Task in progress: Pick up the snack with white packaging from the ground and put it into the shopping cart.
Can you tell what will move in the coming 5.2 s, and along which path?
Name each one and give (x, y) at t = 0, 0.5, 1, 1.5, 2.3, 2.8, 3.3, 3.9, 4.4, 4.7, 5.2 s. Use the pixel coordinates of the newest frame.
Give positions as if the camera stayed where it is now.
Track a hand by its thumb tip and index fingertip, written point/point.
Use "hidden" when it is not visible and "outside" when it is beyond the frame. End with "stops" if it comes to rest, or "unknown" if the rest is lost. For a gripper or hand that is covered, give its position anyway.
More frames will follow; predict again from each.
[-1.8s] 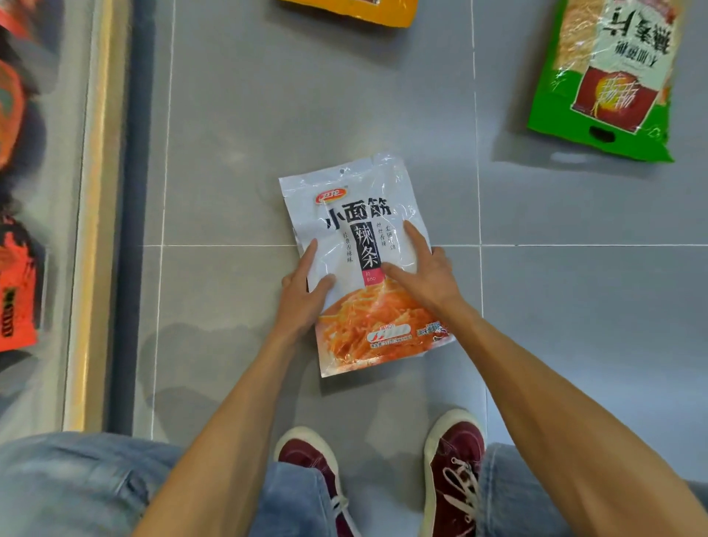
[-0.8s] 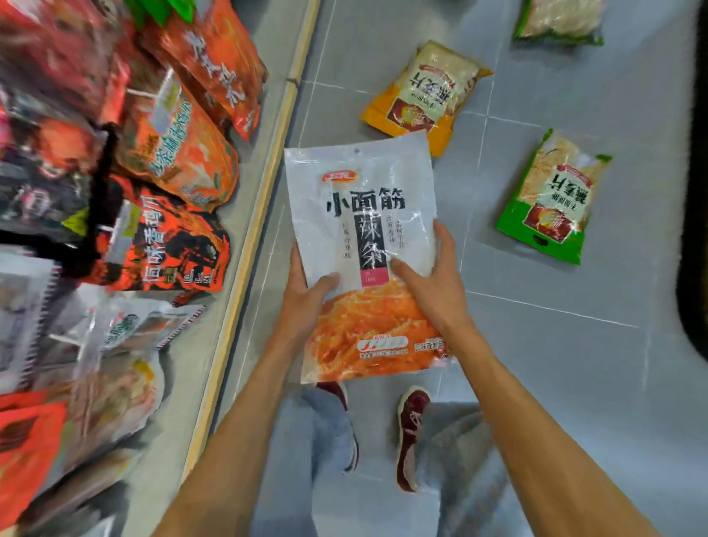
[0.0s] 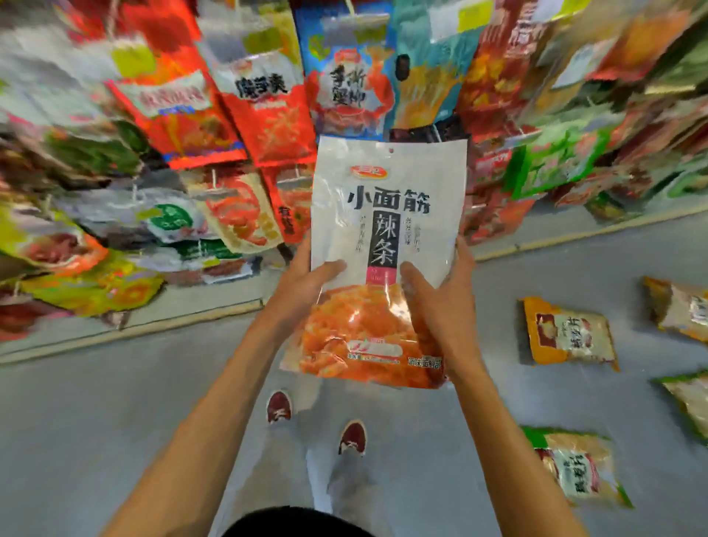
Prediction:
white spicy-strip snack bag: (382, 260) outside outside outside outside outside outside outside outside outside hidden
left hand: (347, 260)/(336, 223) outside unknown
right hand: (406, 266)/(450, 230) outside outside unknown

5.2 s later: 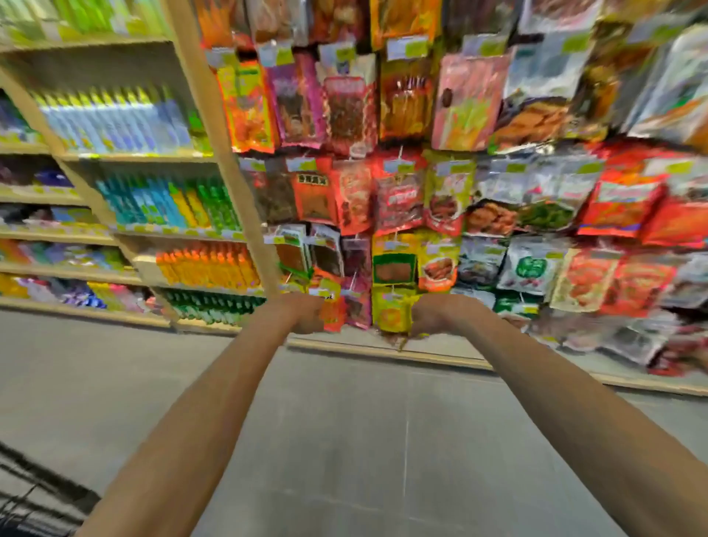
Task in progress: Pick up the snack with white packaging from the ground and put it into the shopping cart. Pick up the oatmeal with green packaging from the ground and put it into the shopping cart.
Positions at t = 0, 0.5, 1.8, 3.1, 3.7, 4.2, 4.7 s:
left hand: (321, 324)/(315, 322) (653, 305)/(625, 297) outside outside outside outside outside
right hand: (411, 334)/(427, 337) outside outside outside outside outside outside

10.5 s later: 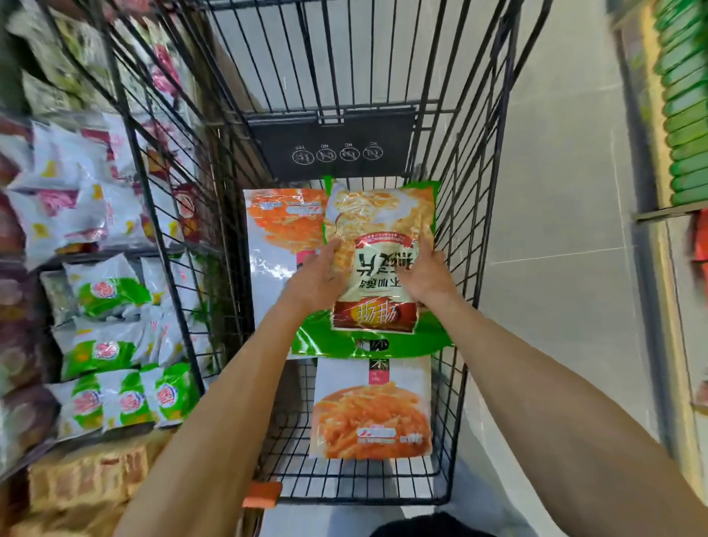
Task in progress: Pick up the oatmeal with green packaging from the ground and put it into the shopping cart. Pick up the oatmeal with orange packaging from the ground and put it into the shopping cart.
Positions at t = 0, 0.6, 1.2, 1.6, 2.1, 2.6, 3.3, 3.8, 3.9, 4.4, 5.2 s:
left hand: (347, 277)/(339, 242) (299, 258)/(300, 236) (510, 459)/(496, 380) outside outside outside unknown
right hand: (397, 268)/(423, 234) (406, 270)/(424, 259) outside outside outside outside outside outside outside outside outside

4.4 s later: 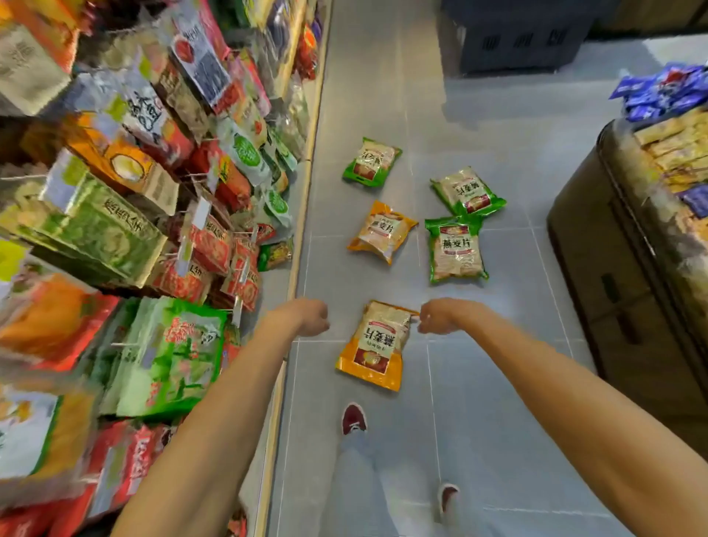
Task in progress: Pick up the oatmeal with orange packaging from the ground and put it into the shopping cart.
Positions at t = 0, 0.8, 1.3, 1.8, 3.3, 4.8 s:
orange oatmeal bag: (377, 343) (377, 343) (378, 338) (381, 337) (300, 308) hidden
left hand: (327, 322)/(322, 316) (352, 315)/(350, 315) (368, 328)/(362, 319) (373, 330)/(365, 314) (267, 334)/(216, 327) unknown
right hand: (418, 329)/(430, 327) (396, 325)/(401, 325) (387, 340)/(404, 327) (383, 336)/(403, 321) (314, 282)/(297, 230) unknown

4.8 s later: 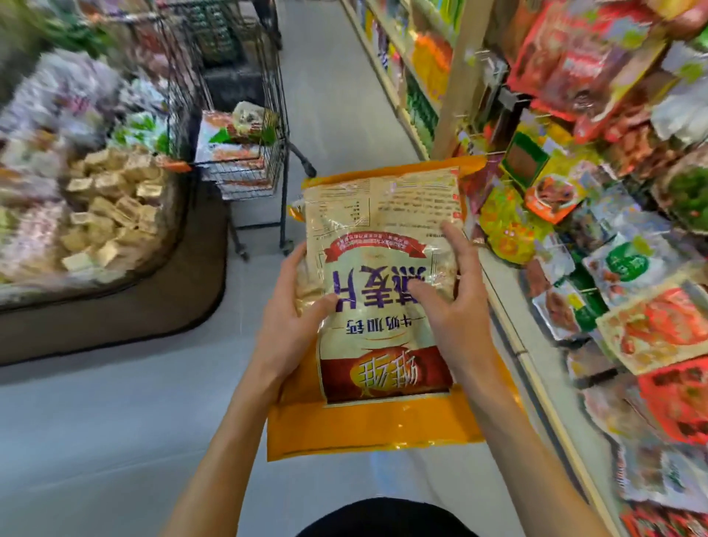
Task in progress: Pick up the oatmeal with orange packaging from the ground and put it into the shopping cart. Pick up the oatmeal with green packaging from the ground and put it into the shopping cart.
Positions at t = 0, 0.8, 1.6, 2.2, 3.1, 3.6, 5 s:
orange oatmeal bag: (385, 310) (230, 137) (198, 86) (201, 107) (212, 147) (213, 147) hidden
left hand: (337, 298)/(314, 246) (198, 128)/(179, 117) (173, 72)/(164, 70) (184, 100)/(176, 95) (203, 140)/(194, 135) (201, 143)/(194, 139) (326, 53)/(332, 57)
right hand: (412, 281)/(443, 228) (237, 110)/(243, 80) (205, 67)/(213, 51) (208, 93)/(217, 83) (219, 149)/(226, 128) (219, 145)/(226, 126) (340, 93)/(355, 104)

